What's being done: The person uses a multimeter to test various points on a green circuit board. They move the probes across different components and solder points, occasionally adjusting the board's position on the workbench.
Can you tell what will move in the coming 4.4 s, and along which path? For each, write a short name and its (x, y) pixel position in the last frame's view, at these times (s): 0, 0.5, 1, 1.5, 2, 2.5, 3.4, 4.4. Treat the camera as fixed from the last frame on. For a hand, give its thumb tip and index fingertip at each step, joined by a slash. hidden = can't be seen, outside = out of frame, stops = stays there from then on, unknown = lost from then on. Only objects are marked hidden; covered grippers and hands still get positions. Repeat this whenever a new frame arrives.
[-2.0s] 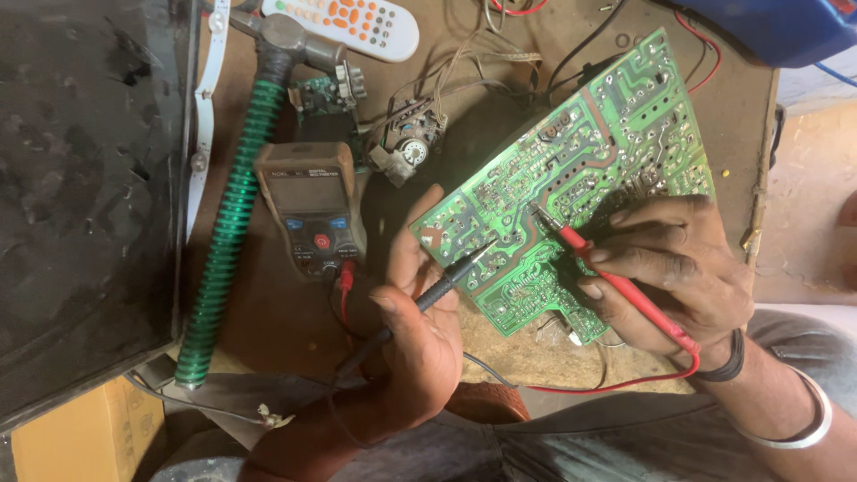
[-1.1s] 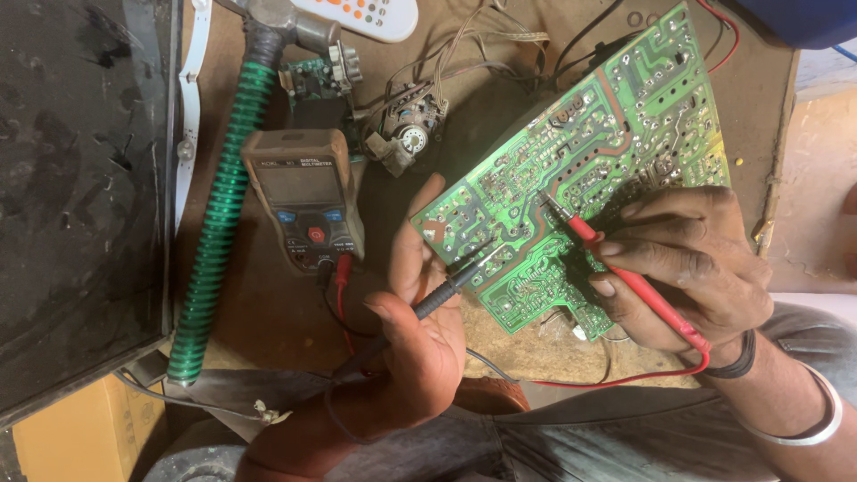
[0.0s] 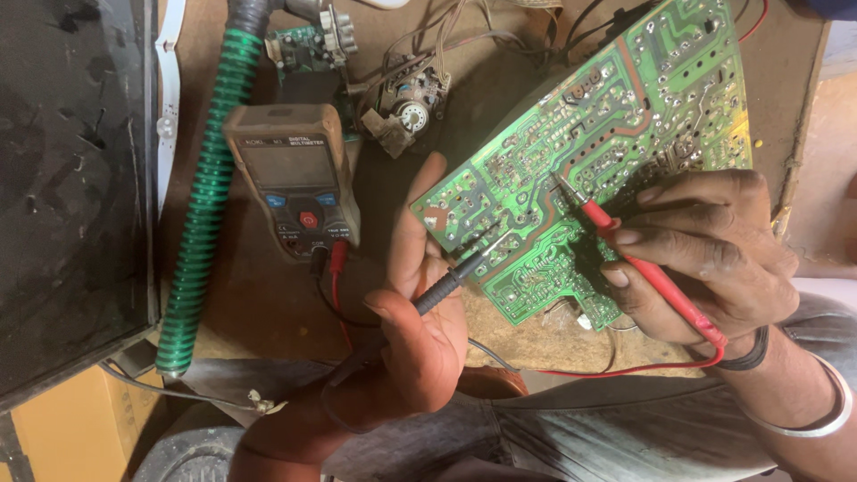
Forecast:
red multimeter probe: (640, 261) (640, 263) (626, 285) (619, 292) (623, 301) (622, 296) (610, 291) (611, 290)
black multimeter probe: (423, 303) (418, 300) (421, 295) (427, 276) (432, 276) (433, 278) (427, 288) (428, 279)
left hand: (366, 296)/(439, 172) (362, 297)/(432, 178) (371, 288)/(439, 181) (408, 273)/(434, 194) (440, 257)/(441, 193) (457, 249)/(447, 192) (447, 247)/(446, 167) (444, 257)/(435, 210)
right hand: (599, 253)/(625, 228) (607, 257)/(627, 232) (602, 280)/(599, 255) (591, 271)/(588, 262) (590, 295)/(588, 276) (586, 286)/(583, 271) (584, 282)/(580, 263) (584, 281)/(579, 258)

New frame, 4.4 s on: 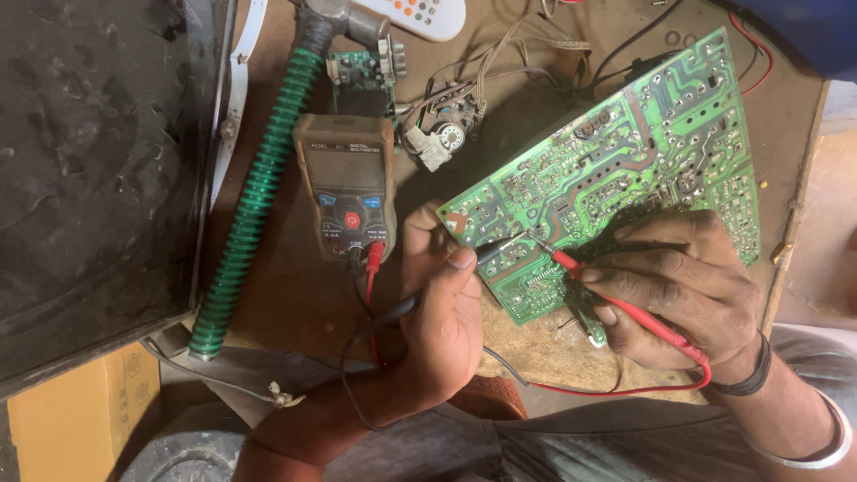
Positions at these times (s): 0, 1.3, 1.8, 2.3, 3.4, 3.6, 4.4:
green circuit board: (616, 181) (624, 179) (621, 183) (622, 179) (625, 182) (627, 185) (628, 208)
red multimeter probe: (619, 300) (630, 290) (634, 292) (613, 310) (604, 299) (637, 308) (763, 217)
left hand: (465, 258)/(460, 214) (378, 259)/(476, 208) (401, 269)/(465, 197) (383, 257)/(456, 206) (386, 256)/(462, 199) (389, 254)/(466, 196) (410, 260)/(479, 213)
right hand: (594, 291)/(590, 268) (609, 285)/(612, 264) (604, 308)/(629, 293) (578, 316)/(594, 299) (575, 304)/(588, 289) (610, 309)/(622, 300) (812, 207)/(807, 191)

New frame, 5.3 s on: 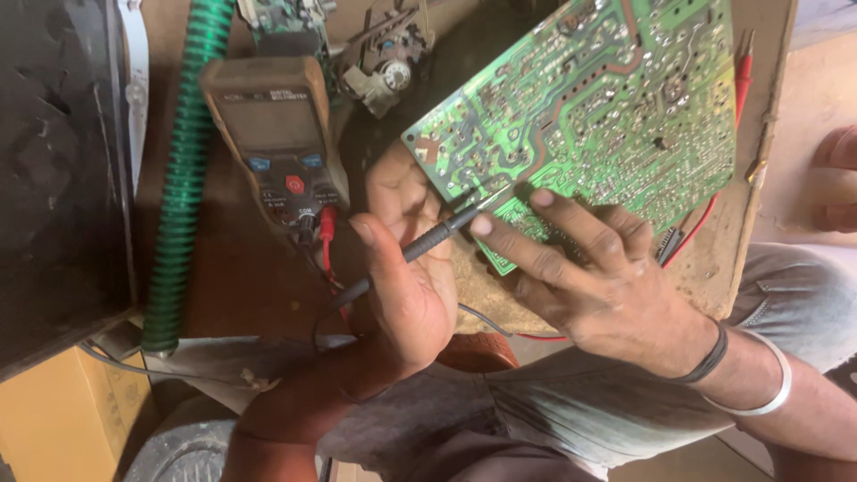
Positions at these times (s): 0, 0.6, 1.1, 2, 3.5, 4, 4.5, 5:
green circuit board: (589, 118) (590, 113) (612, 115) (613, 124) (585, 113) (593, 114) (603, 117) (596, 113)
black multimeter probe: (418, 248) (415, 250) (438, 247) (436, 241) (418, 246) (424, 252) (429, 261) (421, 259)
left hand: (349, 230)/(429, 148) (380, 210)/(425, 155) (399, 223)/(429, 158) (396, 215)/(423, 154) (390, 212)/(410, 147) (395, 225)/(427, 160) (395, 239)/(439, 164) (387, 239)/(436, 161)
right hand: (514, 272)/(495, 238) (503, 297)/(495, 277) (734, 301)/(718, 283) (718, 263)/(729, 252) (553, 153)/(548, 145) (530, 149)/(527, 128) (565, 137)/(538, 142) (553, 124)/(529, 142)

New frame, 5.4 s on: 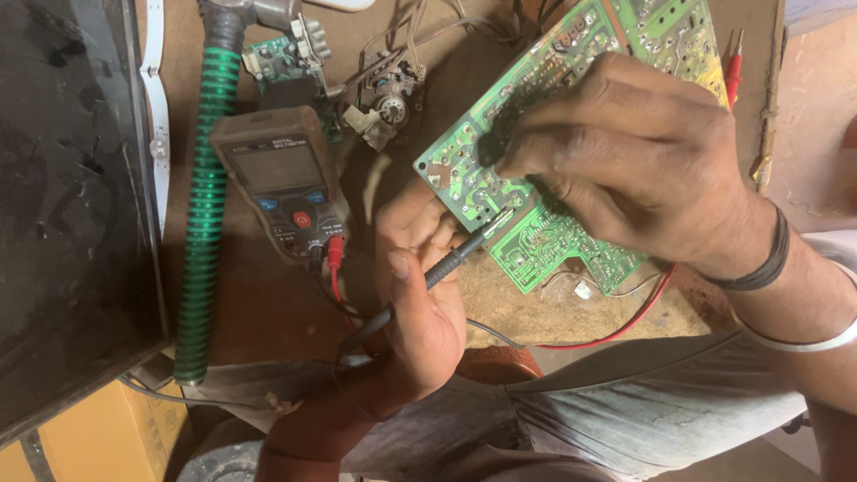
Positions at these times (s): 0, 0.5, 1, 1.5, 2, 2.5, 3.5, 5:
green circuit board: (584, 134) (587, 136) (588, 135) (578, 149) (599, 151) (595, 149) (599, 142) (589, 128)
black multimeter probe: (427, 280) (426, 282) (427, 281) (429, 271) (443, 260) (428, 269) (446, 301) (443, 301)
left hand: (391, 262)/(435, 190) (391, 263)/(434, 191) (393, 263)/(437, 191) (380, 256)/(425, 196) (408, 234)/(439, 179) (393, 242)/(430, 184) (424, 297)/(434, 174) (420, 293)/(435, 175)
right hand: (531, 153)/(512, 164) (547, 159)/(520, 167) (539, 173)/(540, 168) (644, 171)/(634, 180) (549, 345)/(551, 332) (574, 328)/(580, 316) (641, 309)/(575, 266) (517, 185)/(510, 153)

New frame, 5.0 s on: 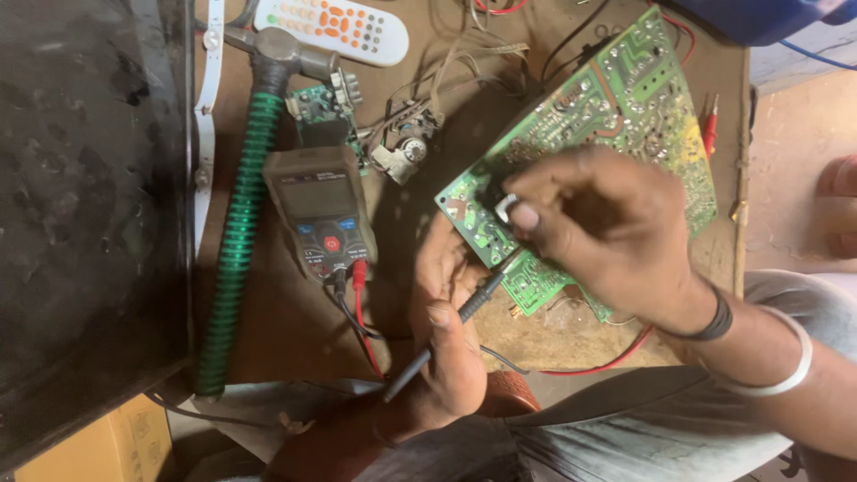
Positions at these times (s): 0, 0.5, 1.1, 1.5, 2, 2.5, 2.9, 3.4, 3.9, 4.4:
small metal piece: (505, 208) (542, 192) (566, 200) (569, 223) (574, 257) (582, 253) (568, 236) (552, 217) hidden hidden
left hand: (438, 314)/(446, 204) (437, 300)/(452, 201) (433, 310)/(448, 208) (420, 311)/(444, 207) (413, 303)/(443, 206) (413, 300)/(443, 203) (412, 299)/(445, 202) (420, 301)/(454, 206) (418, 308)/(437, 204) (425, 308)/(437, 201)
right hand: (525, 216)/(520, 187) (548, 202)/(563, 201) (581, 210)/(583, 190) (551, 225)/(556, 223) (552, 277)/(575, 276) (586, 255)/(595, 235) (600, 214)/(618, 206) (566, 207)/(585, 195) (486, 226)/(477, 210) (481, 218)/(471, 212)

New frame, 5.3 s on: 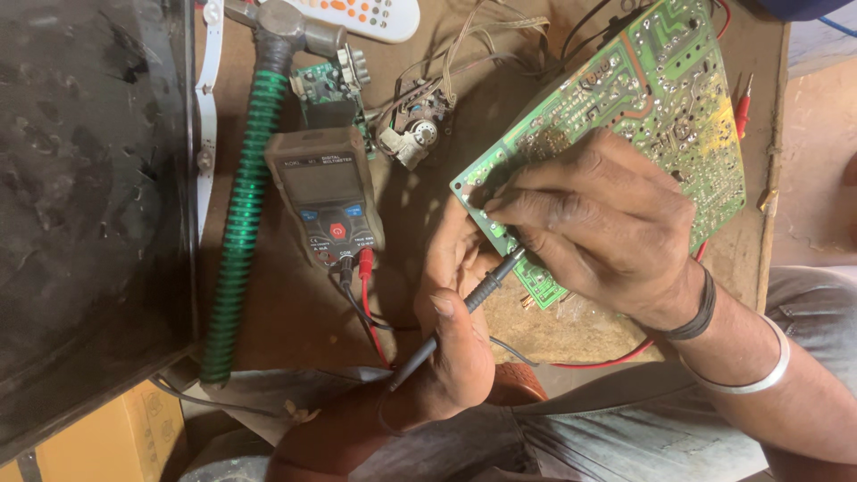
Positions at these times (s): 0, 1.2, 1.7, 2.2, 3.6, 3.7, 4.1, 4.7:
green circuit board: (612, 154) (606, 148) (481, 165) (569, 154) (619, 167) stops
black multimeter probe: (459, 315) (452, 312) (371, 305) (428, 278) (457, 318) stops
small metal piece: hidden hidden hidden hidden (576, 178) (565, 169) (536, 191) hidden
left hand: (438, 302)/(460, 184) (430, 303)/(453, 183) (366, 242)/(394, 167) (362, 260)/(404, 174) (424, 307)/(460, 198) (426, 308)/(464, 198) (425, 314)/(461, 199) (427, 315)/(465, 199)
right hand: (512, 208)/(498, 206) (521, 201)/(514, 198) (475, 242)/(464, 220) (553, 222)/(543, 173) (589, 166)/(596, 163) (583, 169)/(597, 157) (540, 191)/(554, 179) (540, 206)/(538, 185)

